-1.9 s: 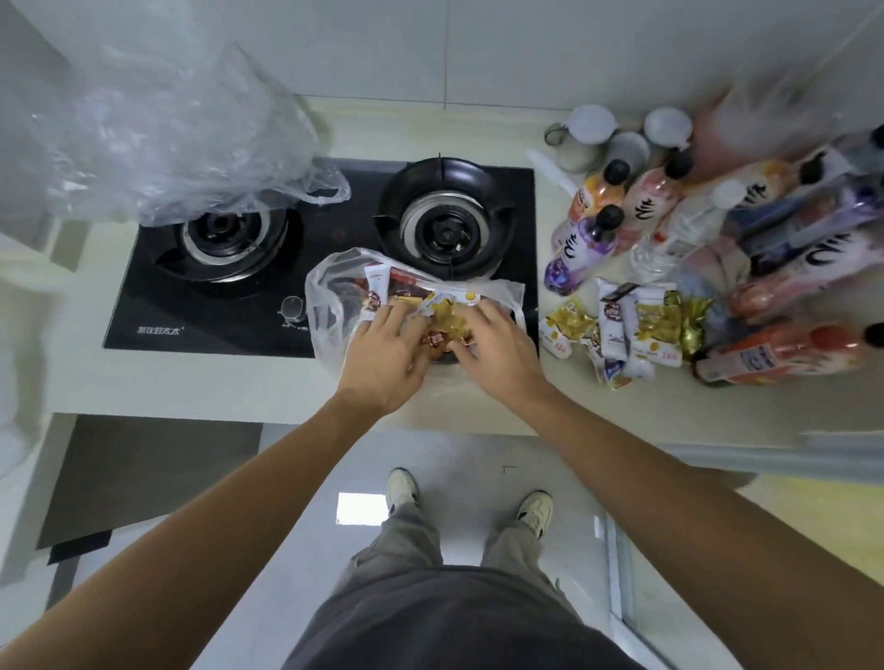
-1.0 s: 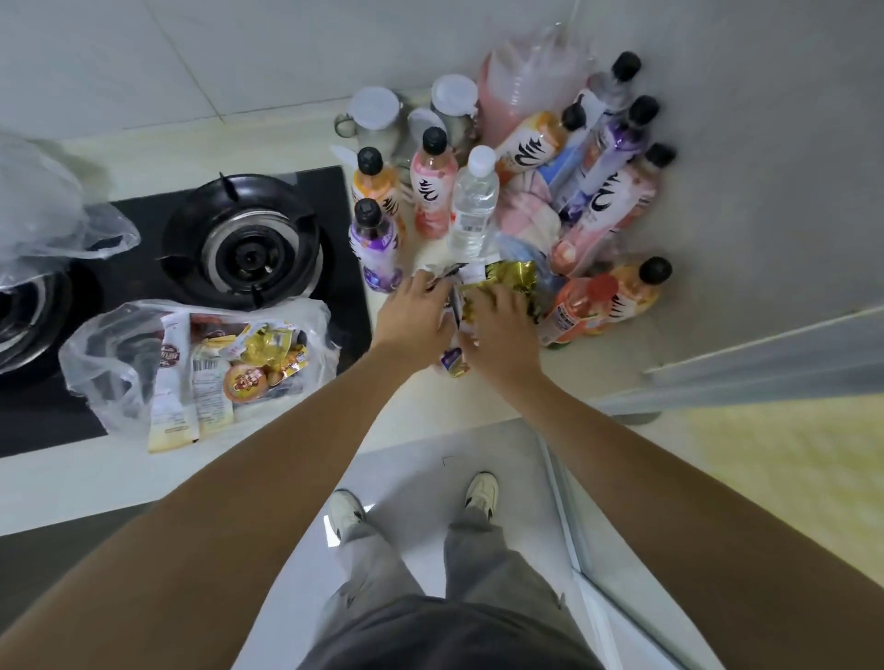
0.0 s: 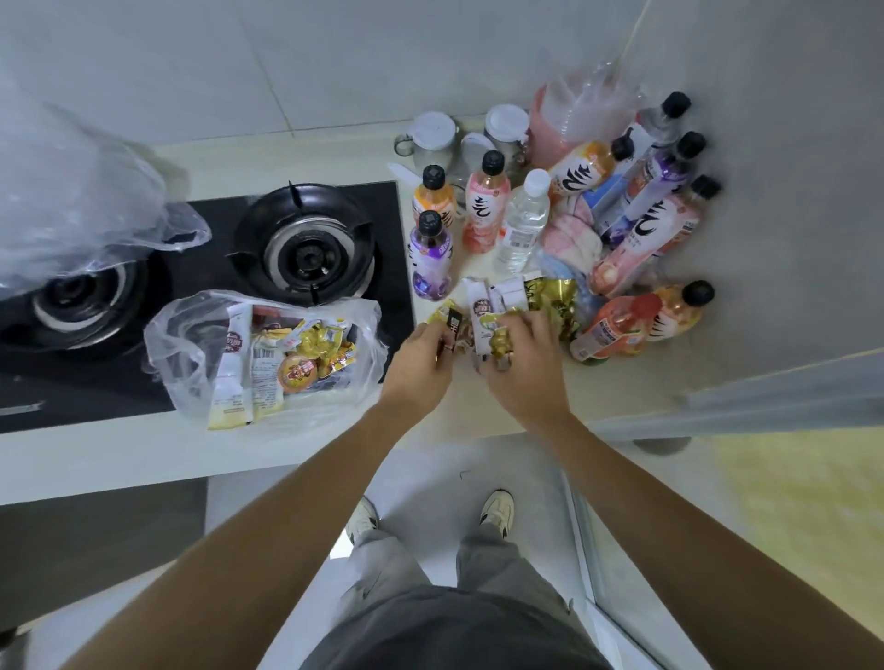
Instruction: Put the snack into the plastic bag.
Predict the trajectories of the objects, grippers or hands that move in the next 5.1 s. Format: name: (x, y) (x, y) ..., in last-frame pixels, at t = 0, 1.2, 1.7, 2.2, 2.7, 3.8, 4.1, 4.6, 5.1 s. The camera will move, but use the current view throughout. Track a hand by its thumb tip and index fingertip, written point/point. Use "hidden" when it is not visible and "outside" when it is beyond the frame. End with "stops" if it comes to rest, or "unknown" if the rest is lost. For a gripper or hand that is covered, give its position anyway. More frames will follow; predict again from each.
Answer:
small black snack packet: (452, 322) (265, 339) (268, 344) (268, 344) (268, 344) (268, 344) (268, 344) hidden hidden
gold and white snack packet: (497, 332) (308, 333) (320, 336) stops
white stick packet with red logo: (479, 307) (479, 307) (479, 307) (479, 307) (483, 300) (451, 342) (327, 382) (248, 348) (245, 336)
white stick packet with red logo: hidden (499, 327) (499, 327) (499, 327) (502, 304) (489, 352) (382, 375) (284, 350) (280, 344)
left hand: (441, 352)/(448, 348) (260, 353)/(256, 341) (315, 373)/(313, 365) (475, 341)/(472, 319) (487, 321)/(472, 305) (455, 341)/(448, 362) (317, 387)/(321, 404) (229, 355)/(239, 364) (219, 367)/(216, 357)
right hand: (495, 362)/(502, 331) (290, 357)/(303, 331) (344, 373)/(347, 352) (505, 358)/(513, 333) (497, 323)/(507, 324) (497, 358)/(489, 344) (388, 382)/(374, 372) (278, 356)/(282, 353) (272, 347)/(276, 346)

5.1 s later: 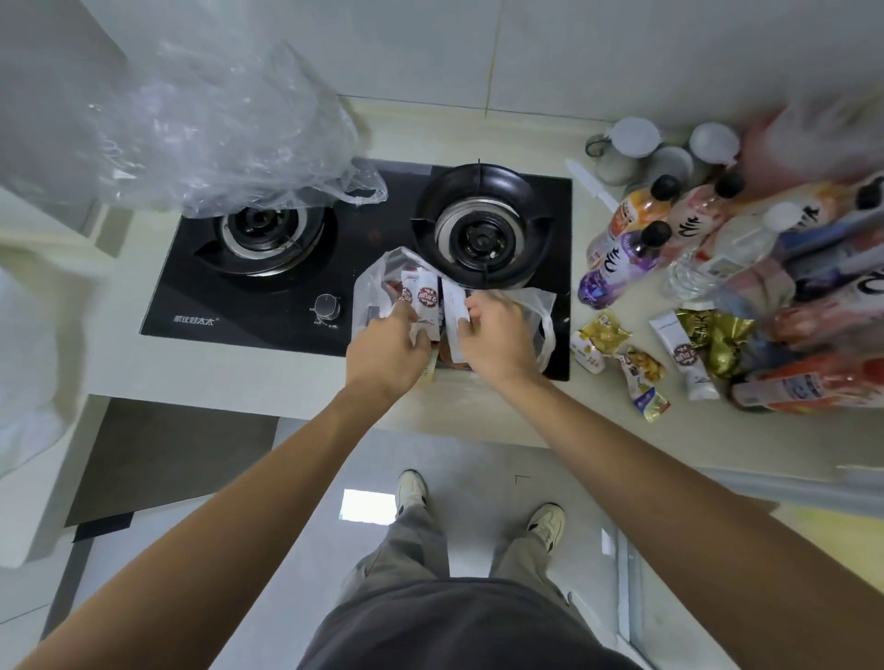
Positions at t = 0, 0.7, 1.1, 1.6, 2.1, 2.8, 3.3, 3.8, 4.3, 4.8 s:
white stick packet with red logo: (685, 355) (685, 355) (685, 355) (685, 355) (685, 355) (685, 355) (685, 355) (685, 355) (685, 355) (657, 334)
gold and white snack packet: (597, 340) (597, 340) (610, 323) (631, 349) (609, 343) (409, 294) (406, 290) (398, 302) stops
orange-gold and white snack packet: (639, 369) (639, 369) (643, 367) (637, 371) (647, 342) (460, 309) (463, 308) (471, 310) (479, 313) (479, 313)
left hand: (419, 328)/(412, 318) (629, 370)/(637, 342) (613, 356)/(620, 333) (631, 362)/(633, 338) (614, 361)/(608, 331) (437, 327)/(427, 309) (425, 315)/(411, 293) (526, 337)/(520, 314) (683, 379)/(690, 345) (663, 360)/(665, 341)
right hand: (467, 321)/(468, 320) (646, 388)/(655, 360) (638, 398)/(642, 366) (649, 405)/(658, 364) (653, 365)/(661, 339) (468, 321)/(475, 299) (467, 321)/(482, 300) (557, 336)/(566, 327) (700, 388)/(708, 364) (698, 379)/(717, 342)

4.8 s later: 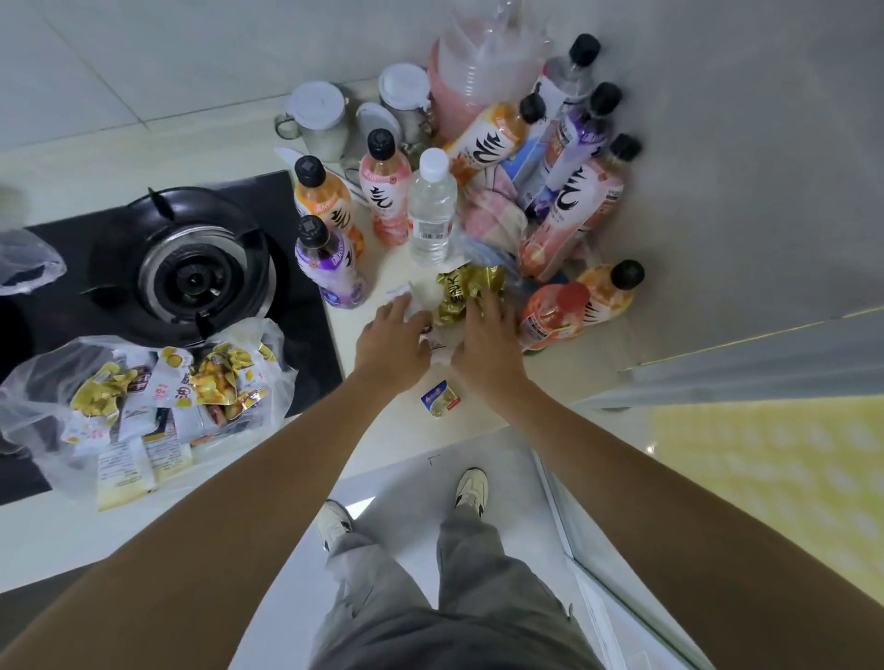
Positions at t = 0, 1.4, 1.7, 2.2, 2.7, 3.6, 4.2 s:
white stick packet with red logo: (417, 312) (384, 332) stops
gold foil snack packet: (456, 292) (435, 325) (420, 326) (259, 389) (118, 414) (153, 405) (136, 404)
gold foil snack packet: (483, 285) (459, 337) (457, 333) (313, 375) (151, 397) (179, 383) (183, 388)
left hand: (425, 340)/(427, 317) (422, 345)/(434, 317) (415, 348)/(420, 311) (265, 417)/(253, 373) (128, 446)/(108, 409) (159, 433)/(126, 384) (220, 412)/(201, 370)
right hand: (462, 347)/(470, 300) (452, 376)/(462, 349) (446, 366)/(460, 340) (298, 415)/(304, 377) (154, 436)/(143, 401) (196, 427)/(175, 386) (263, 403)/(247, 360)

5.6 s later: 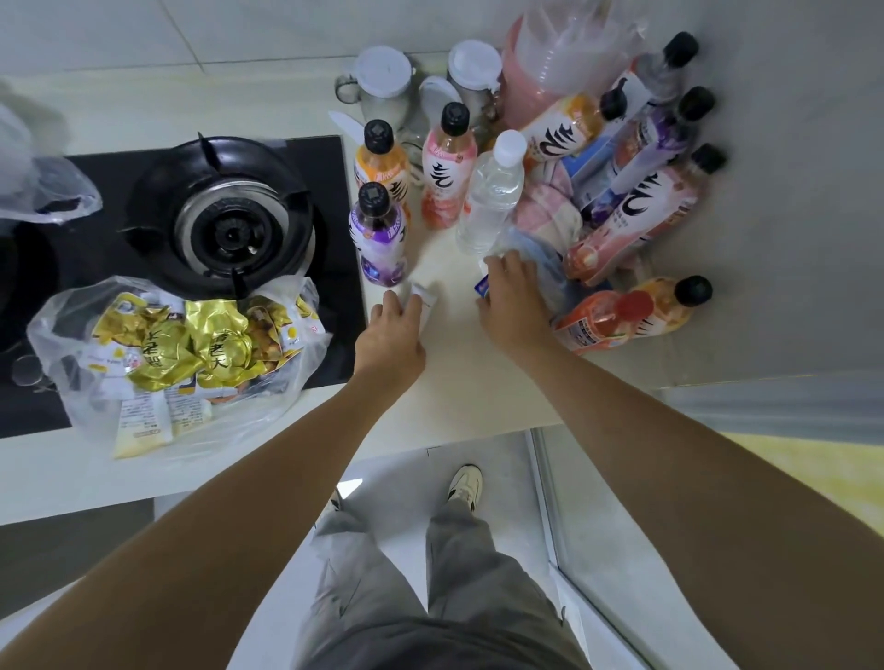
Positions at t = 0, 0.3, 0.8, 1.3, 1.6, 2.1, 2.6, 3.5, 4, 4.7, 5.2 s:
translucent plastic bag: (180, 366) (180, 366) (180, 366) (180, 366) (180, 366) (180, 366) (180, 366) (186, 364) (177, 364) (176, 404) (193, 396)
white stick packet with red logo: (418, 304) (421, 316) (405, 335) (247, 391) (148, 373) (111, 336) (97, 338) (102, 401) stops
gold foil snack packet: (224, 341) (224, 341) (224, 341) (224, 341) (224, 341) (224, 341) (224, 341) (194, 418) (202, 402) (148, 494) (47, 579)
small blue and yellow packet: (483, 286) (480, 291) (454, 361) (250, 394) (112, 404) (121, 378) (38, 393) outside stops
small white square packet: (486, 265) (475, 294) (455, 344) (299, 334) (211, 339) (222, 347) (233, 355) (235, 369) (235, 369) (235, 369) hidden
left hand: (407, 346)/(411, 311) (407, 354)/(410, 322) (387, 377)/(391, 344) (258, 407)/(240, 371) (165, 395)/(141, 358) (117, 373)/(108, 337) (134, 385)/(116, 353) (181, 391)/(185, 401) (203, 371)/(217, 348) (230, 397)/(237, 392) (92, 405)/(87, 366)
right hand: (483, 304)/(490, 276) (481, 303)/(483, 286) (472, 355)/(459, 337) (328, 349)/(313, 323) (249, 343)/(228, 318) (276, 343)/(263, 316) (278, 348)/(262, 318) (296, 339)/(304, 314) (289, 337)/(315, 352) (297, 335)/(318, 361) (225, 352)/(252, 377)

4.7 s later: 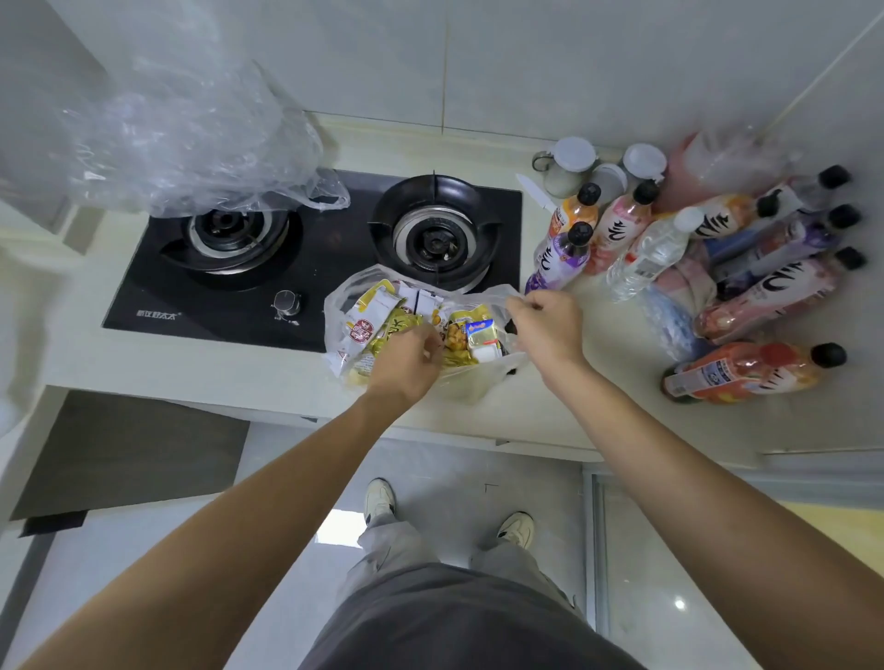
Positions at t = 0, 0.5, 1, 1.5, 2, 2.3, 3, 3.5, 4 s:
translucent plastic bag: (424, 334) (418, 338) (409, 341) (408, 344) (418, 341) (417, 331) (410, 265) (382, 151) (352, 82)
left hand: (434, 348)/(436, 347) (338, 330)/(338, 304) (302, 334)/(307, 334) (298, 338)/(317, 331) (322, 315)/(313, 317) (324, 263)/(321, 259) (279, 9)/outside outside outside
right hand: (515, 310)/(527, 330) (469, 307)/(485, 327) (442, 306)/(457, 329) (440, 301)/(453, 328) (451, 284)/(454, 313) (469, 251)/(474, 284) (485, 45)/(474, 74) outside outside

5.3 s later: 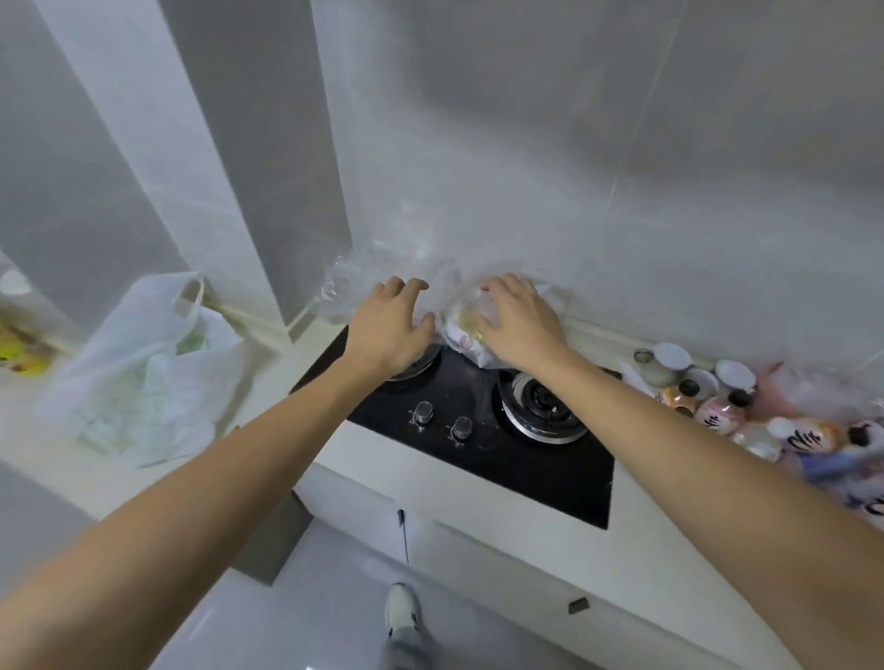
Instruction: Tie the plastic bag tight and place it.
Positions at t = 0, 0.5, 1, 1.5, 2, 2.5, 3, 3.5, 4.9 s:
white bag with green print: (152, 370) (152, 370) (152, 370) (148, 392) (154, 399) (186, 422) (183, 422) (170, 412) (161, 413)
left hand: (431, 315)/(424, 287) (224, 387)/(214, 358) (72, 363)/(62, 343) (99, 406)/(94, 385) (133, 354)/(116, 331) (179, 391)/(166, 372) (167, 381)/(154, 384) (169, 354)/(146, 347) (115, 368)/(100, 380)
right hand: (480, 313)/(485, 291) (289, 376)/(298, 346) (146, 361)/(161, 337) (173, 392)/(187, 370) (188, 360)/(202, 365) (229, 393)/(234, 376) (234, 349)/(236, 353) (186, 336)/(207, 338) (191, 339)/(220, 342)

